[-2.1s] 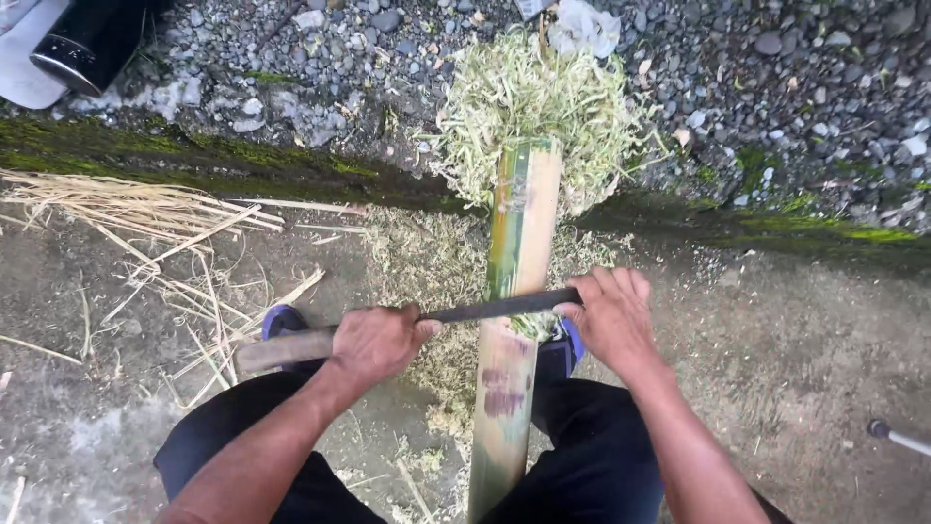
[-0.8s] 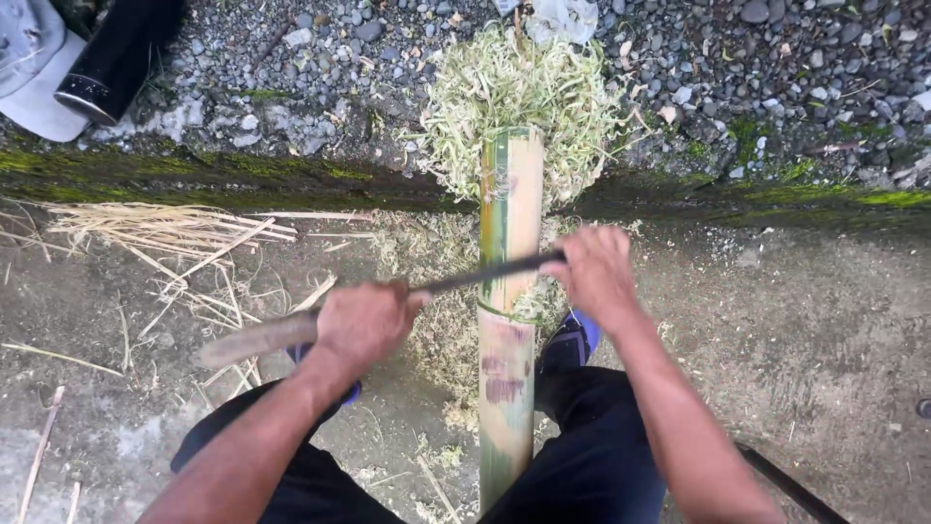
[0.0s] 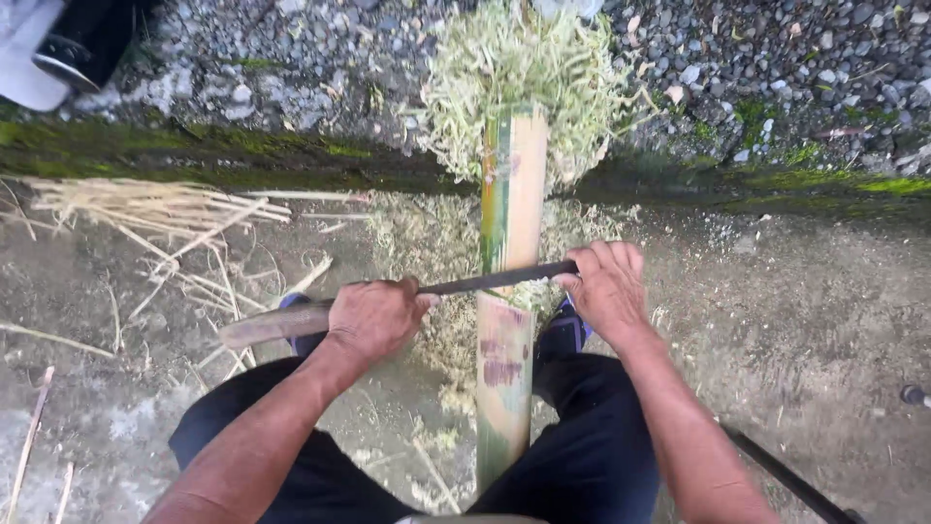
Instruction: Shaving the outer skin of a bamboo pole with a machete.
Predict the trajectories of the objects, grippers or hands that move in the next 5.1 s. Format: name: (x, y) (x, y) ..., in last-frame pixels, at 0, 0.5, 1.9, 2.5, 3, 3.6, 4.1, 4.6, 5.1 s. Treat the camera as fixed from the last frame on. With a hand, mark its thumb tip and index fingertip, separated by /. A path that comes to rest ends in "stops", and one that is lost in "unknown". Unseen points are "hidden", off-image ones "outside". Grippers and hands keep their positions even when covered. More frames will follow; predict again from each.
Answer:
machete with wooden handle: (436, 290) (439, 229) (454, 266) (474, 279) (478, 281) (469, 278) (463, 285) (461, 262) (458, 288)
left hand: (436, 297)/(403, 304) (427, 240)/(395, 252) (454, 276)/(408, 287) (459, 312)/(439, 302) (456, 297)/(440, 292) (464, 296)/(440, 302) (462, 297)/(431, 298) (460, 274)/(426, 280) (457, 293)/(429, 297)
right hand: (556, 281)/(570, 257) (548, 210)/(564, 189) (559, 264)/(577, 248) (642, 247)/(673, 223) (597, 259)/(617, 228) (556, 264)/(576, 253) (555, 284)/(567, 269) (549, 255)/(572, 241) (552, 274)/(570, 263)

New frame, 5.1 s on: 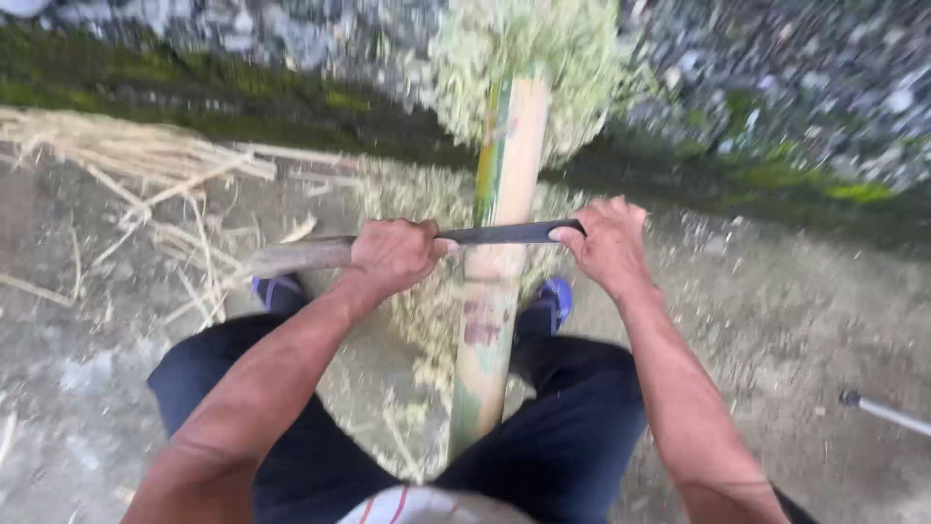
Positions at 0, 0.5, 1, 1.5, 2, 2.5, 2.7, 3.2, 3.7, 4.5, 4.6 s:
machete with wooden handle: (457, 237) (465, 218) (457, 245) (457, 222) (455, 260) (460, 198) (459, 238) (461, 184) (461, 272) (467, 271) (466, 229)
left hand: (456, 241)/(426, 245) (455, 222)/(426, 223) (444, 255)/(415, 264) (447, 237)/(424, 241) (451, 255)/(420, 266) (458, 223)/(422, 237) (451, 252)/(420, 256) (448, 219)/(417, 215) (448, 288)/(414, 281) (460, 273)/(434, 267) (456, 257)/(422, 259)
right hand: (551, 229)/(570, 221) (543, 206)/(571, 200) (535, 246)/(559, 229) (528, 216)/(560, 206) (543, 247)/(566, 244) (547, 209)/(571, 212) (550, 236)/(573, 233) (593, 199)/(635, 166) (759, 259)/(766, 231) (730, 244)/(737, 219) (732, 246)/(735, 220)

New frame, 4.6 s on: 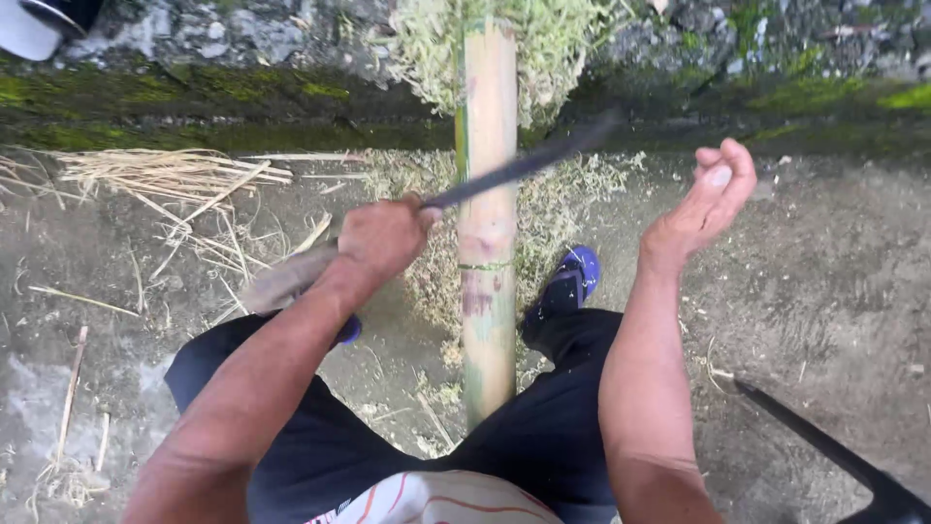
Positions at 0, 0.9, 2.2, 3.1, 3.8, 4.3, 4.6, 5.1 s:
machete with wooden handle: (447, 198) (472, 226) (421, 183) (326, 60) (376, 179) (369, 165) (371, 124) (353, 97)
partly shaved green bamboo pole: (486, 242) (486, 242) (486, 242) (454, 224) (440, 261) (431, 216) (442, 196) (438, 194)
left hand: (437, 227)/(409, 234) (443, 244)/(433, 259) (389, 219)/(371, 205) (356, 178)/(341, 180) (375, 267)/(367, 267) (379, 277)/(378, 248) (386, 211)/(396, 187) (379, 178)/(380, 164)
right hand: (723, 168)/(727, 140) (714, 180)/(706, 149) (513, 143)/(511, 71) (402, 233)/(463, 193) (407, 261)/(453, 229) (430, 204)/(435, 185) (440, 217)/(462, 205) (398, 252)/(426, 222)

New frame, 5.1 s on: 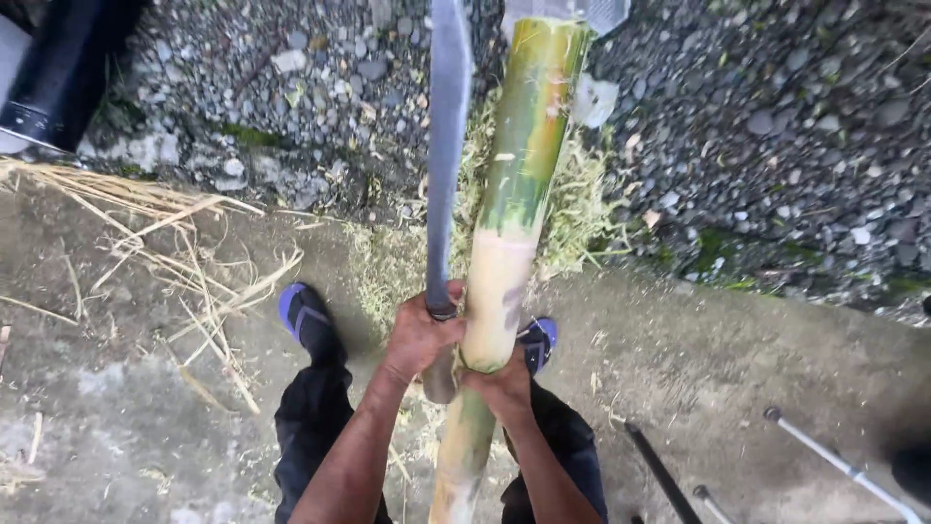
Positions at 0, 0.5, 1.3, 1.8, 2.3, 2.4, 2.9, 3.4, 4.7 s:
machete with wooden handle: (439, 211) (399, 224) (513, 163) (507, 80) (535, 1) outside outside outside outside
partly shaved green bamboo pole: (495, 298) (536, 258) (566, 244) (535, 162) (541, 119) stops
left hand: (467, 321)/(459, 289) (432, 302)/(441, 308) (468, 229)/(471, 242) (455, 168)/(459, 167) (489, 49)/(443, 53) (517, 7)/(460, 19) outside outside outside
right hand: (463, 371)/(485, 334) (496, 316)/(543, 284) (507, 300)/(573, 268) (484, 240)/(546, 204) (728, 54)/(774, 5) outside outside outside (704, 5)/outside

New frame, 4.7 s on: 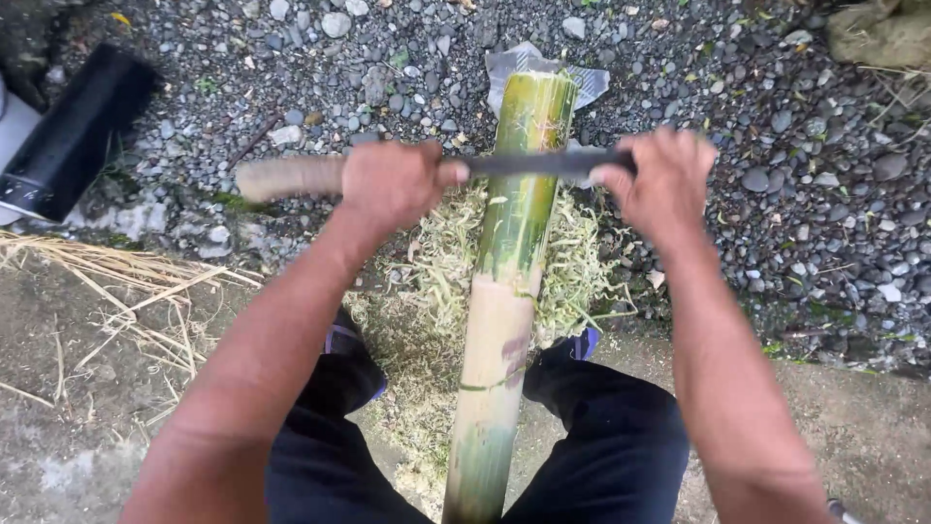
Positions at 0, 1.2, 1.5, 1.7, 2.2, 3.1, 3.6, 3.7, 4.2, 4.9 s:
machete with wooden handle: (480, 166) (487, 75) (473, 180) (462, 243) (489, 102) (468, 251) (483, 139) (474, 209) (493, 93) (481, 141)
left hand: (468, 167)/(425, 177) (473, 85)/(433, 94) (468, 181)/(417, 201) (454, 250)/(406, 264) (487, 110)/(443, 118) (465, 245)/(419, 258) (485, 138)/(440, 149) (473, 209)/(429, 227) (490, 100)/(447, 107) (483, 144)/(437, 155)
right hand: (590, 179)/(619, 152) (594, 83)/(630, 58) (575, 191)/(613, 176) (566, 258)/(599, 237) (596, 103)/(625, 81) (574, 256)/(602, 236) (583, 143)/(616, 130) (577, 210)/(607, 196) (603, 100)/(627, 79) (583, 150)/(615, 136)

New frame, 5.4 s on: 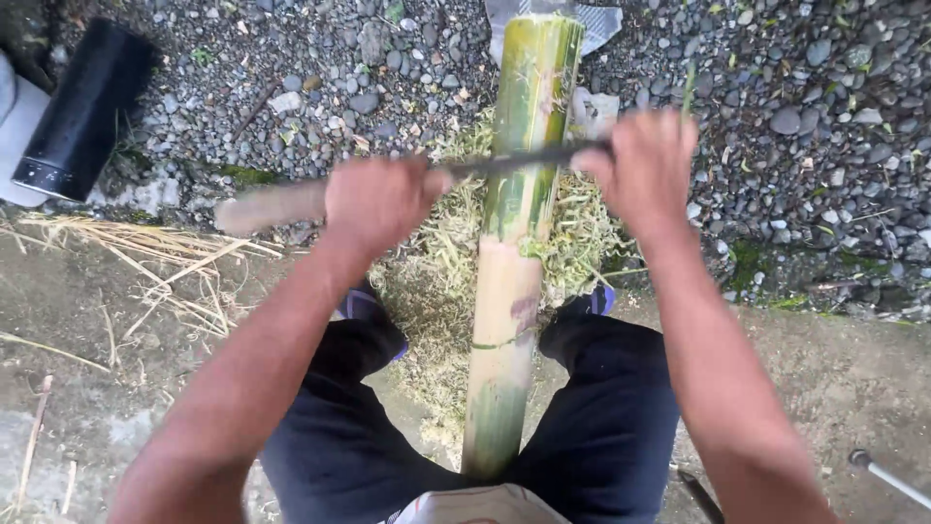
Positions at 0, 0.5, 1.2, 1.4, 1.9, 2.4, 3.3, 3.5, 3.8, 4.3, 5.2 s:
machete with wooden handle: (463, 170) (453, 199) (466, 83) (468, 8) (461, 117) (455, 147) (464, 123) (458, 165) (455, 155) (447, 241) (456, 173)
left hand: (449, 175)/(409, 191) (448, 205)/(407, 213) (465, 82)/(424, 102) (478, 8)/(440, 21) (467, 112)/(422, 126) (467, 133)/(422, 155) (462, 127)/(423, 140) (461, 169)/(419, 185) (457, 174)/(414, 190) (447, 225)/(417, 223) (458, 199)/(412, 205)
right hand: (569, 167)/(601, 144) (564, 213)/(589, 198) (585, 79)/(616, 64) (591, 21)/outside (574, 114)/(600, 107) (578, 145)/(611, 128) (578, 129)/(611, 110) (571, 160)/(599, 140) (572, 163)/(598, 143) (567, 223)/(594, 209) (569, 174)/(605, 159)

